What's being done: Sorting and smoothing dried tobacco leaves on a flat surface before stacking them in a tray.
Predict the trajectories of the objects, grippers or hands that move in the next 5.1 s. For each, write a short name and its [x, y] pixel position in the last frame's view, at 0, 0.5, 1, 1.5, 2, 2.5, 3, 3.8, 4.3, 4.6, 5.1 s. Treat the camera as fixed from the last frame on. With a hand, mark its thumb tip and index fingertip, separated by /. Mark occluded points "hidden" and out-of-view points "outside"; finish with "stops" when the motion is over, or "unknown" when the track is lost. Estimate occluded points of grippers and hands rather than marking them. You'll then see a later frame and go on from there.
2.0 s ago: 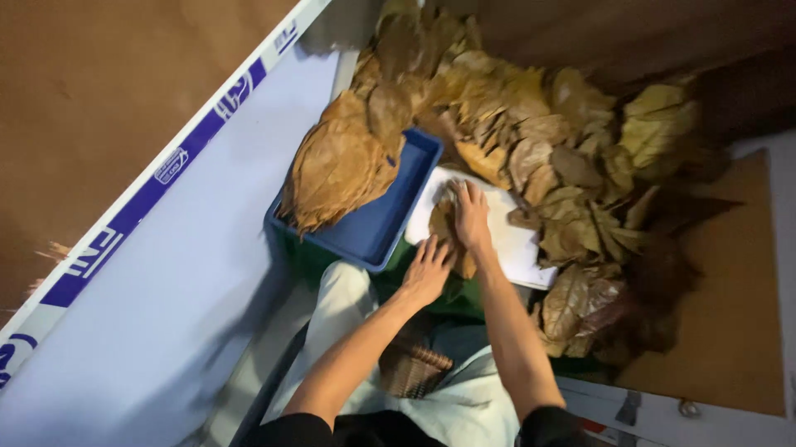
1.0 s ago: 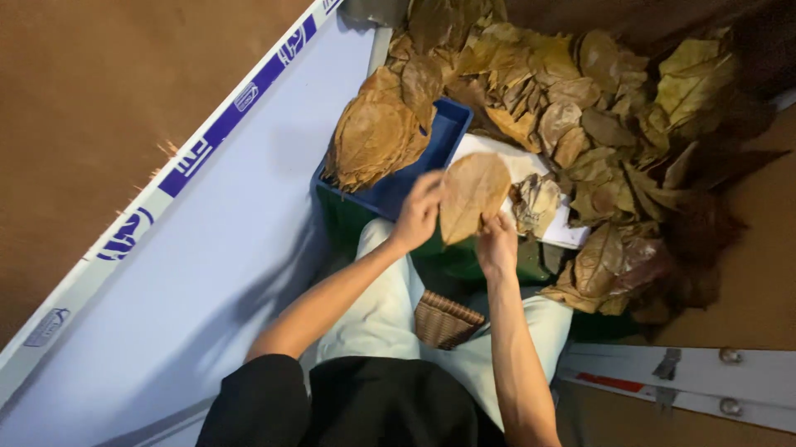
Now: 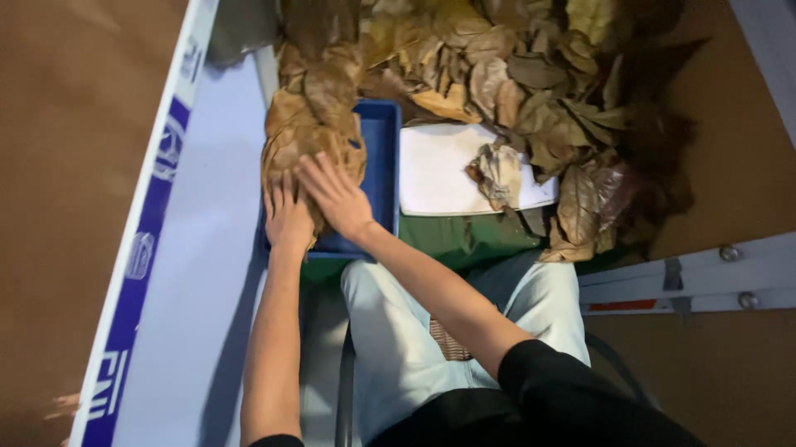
small brown tobacco leaf: hidden hidden hidden hidden hidden outside [490, 157] [446, 173] [448, 171] [453, 175] [447, 172]
crumpled stained white cloth: [498, 174] [498, 174] [498, 174] [498, 174] [498, 174] [498, 174] [498, 174] [495, 163] [480, 186] [483, 191] [463, 179]
left hand: [304, 208]/[303, 178] [304, 202]/[312, 175] [340, 180]/[339, 166] [467, 94]/[465, 87] outside/[478, 18] outside [479, 121]/[467, 110] [452, 215]/[448, 192] [455, 216]/[450, 192] [457, 223]/[455, 195] [461, 230]/[452, 211]
right hand: [315, 184]/[300, 171] [378, 249]/[361, 240] [526, 254]/[516, 240] [544, 185]/[550, 164] [497, 85]/[499, 52] [520, 76]/[530, 48] [492, 165]/[493, 170] [486, 190]/[492, 159] [481, 211]/[491, 176] [484, 206]/[494, 186] [467, 187]/[468, 168]

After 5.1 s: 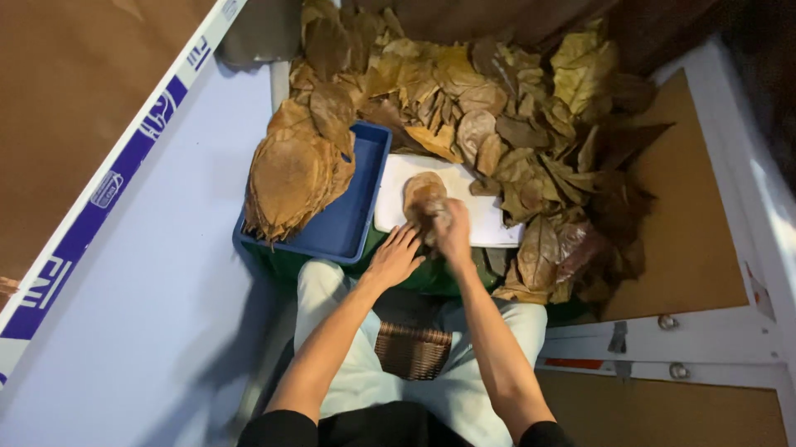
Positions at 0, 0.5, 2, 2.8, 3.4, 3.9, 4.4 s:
crumpled stained white cloth: [438, 211] [421, 195] [432, 181] [432, 211] [433, 189] [471, 217] [430, 198]
left hand: [425, 258]/[421, 239] [420, 256]/[426, 231] [417, 249]/[429, 228] [413, 243]/[425, 228] [412, 242]/[427, 226] [410, 244]/[425, 221] [410, 244]/[424, 231]
right hand: [437, 218]/[441, 201] [424, 215]/[410, 206] [426, 193]/[418, 179] [434, 231]/[425, 214] [428, 203]/[418, 188] [470, 224]/[474, 202] [431, 209]/[420, 194]

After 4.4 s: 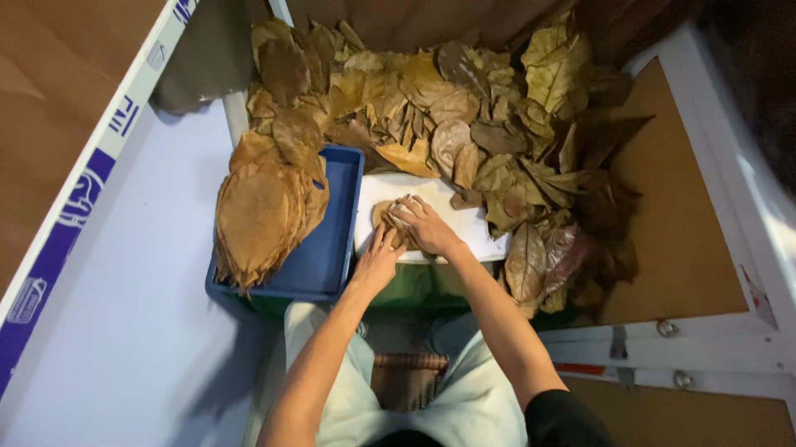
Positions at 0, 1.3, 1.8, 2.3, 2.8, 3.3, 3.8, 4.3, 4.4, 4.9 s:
small brown tobacco leaf: [389, 221] [386, 226] [381, 225] [396, 227] [387, 223] [384, 225] [403, 233] [397, 231] stops
crumpled stained white cloth: [405, 212] [402, 223] [402, 217] [463, 223] [411, 227] [410, 203] [447, 230] [411, 225] [404, 216] [415, 227]
right hand: [408, 224]/[394, 210] [402, 243]/[385, 228] [405, 234]/[391, 226] [466, 235]/[467, 212] [410, 241]/[399, 231] [406, 215]/[395, 198] [445, 230]/[443, 214] [416, 248]/[397, 229] [412, 233]/[393, 216] [417, 247]/[402, 233]

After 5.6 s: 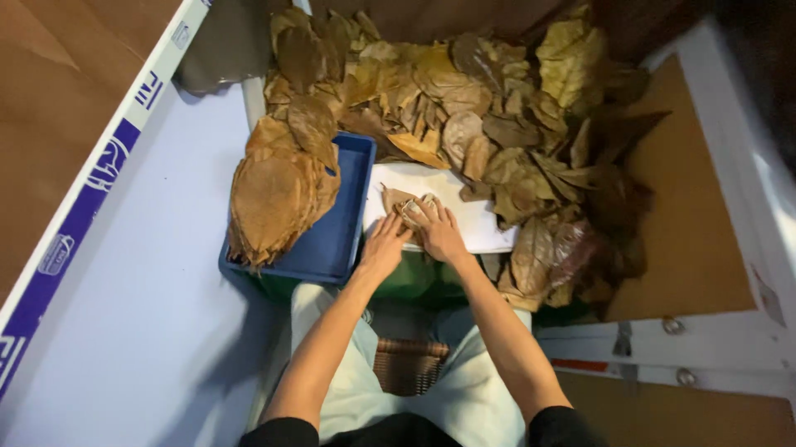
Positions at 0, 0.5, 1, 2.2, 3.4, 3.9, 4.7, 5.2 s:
crumpled stained white cloth: [419, 210] [414, 196] [463, 224] [440, 209] [396, 183] [442, 224] [389, 184] [436, 227]
right hand: [420, 230]/[405, 213] [417, 210]/[398, 198] [469, 236]/[455, 214] [447, 212]/[440, 193] [399, 188]/[390, 174] [449, 217]/[449, 209] [395, 194]/[379, 182] [438, 245]/[427, 236]

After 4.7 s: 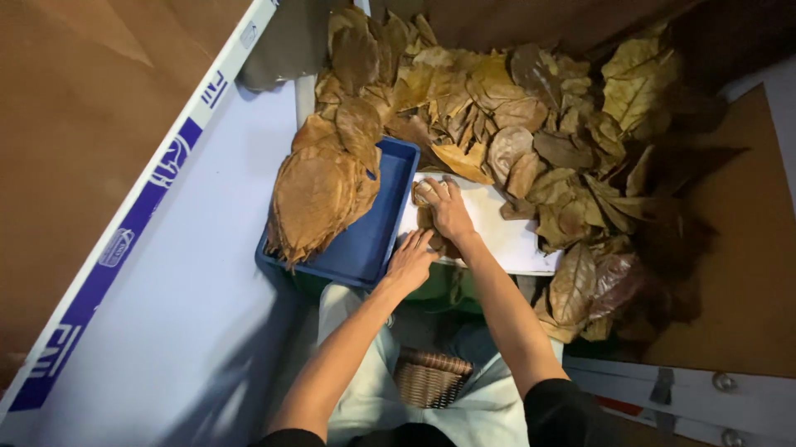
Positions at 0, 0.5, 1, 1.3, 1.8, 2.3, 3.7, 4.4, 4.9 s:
small brown tobacco leaf: [428, 220] [442, 226] [445, 229] [437, 230] [438, 229] [444, 228] stops
crumpled stained white cloth: [428, 192] [473, 241] [465, 248] [458, 225] [463, 223] [507, 231] [519, 239] [458, 234] [474, 210]
right hand: [433, 203]/[418, 189] [472, 260]/[462, 250] [461, 268]/[450, 248] [458, 241]/[442, 224] [462, 240]/[445, 227] [512, 238]/[511, 217] [529, 247]/[520, 231] [455, 244]/[450, 233] [471, 219]/[465, 204]

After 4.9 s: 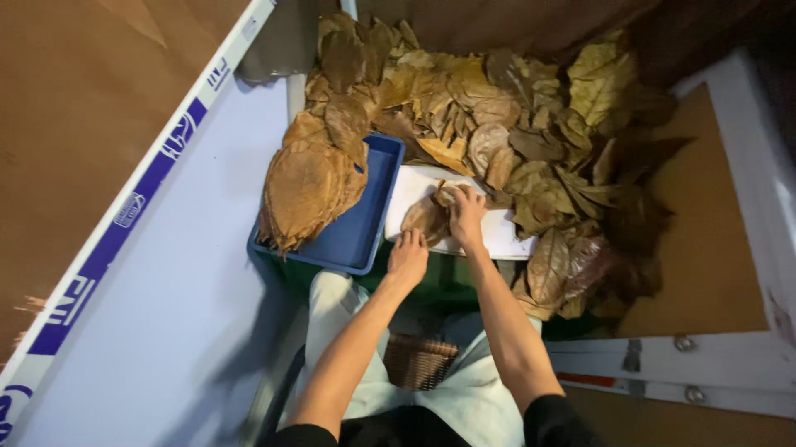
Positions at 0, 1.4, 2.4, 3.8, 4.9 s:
small brown tobacco leaf: [427, 220] [413, 216] [421, 253] [298, 180] [294, 182]
crumpled stained white cloth: [455, 197] [430, 209] [491, 234] stops
left hand: [420, 249]/[422, 235] [422, 252]/[427, 241] [402, 247]/[409, 239] [301, 217]/[302, 195] [437, 113]/[444, 96]
right hand: [452, 206]/[446, 192] [437, 220]/[417, 212] [431, 238]/[433, 236] [295, 210]/[302, 188] [464, 82]/[455, 68]

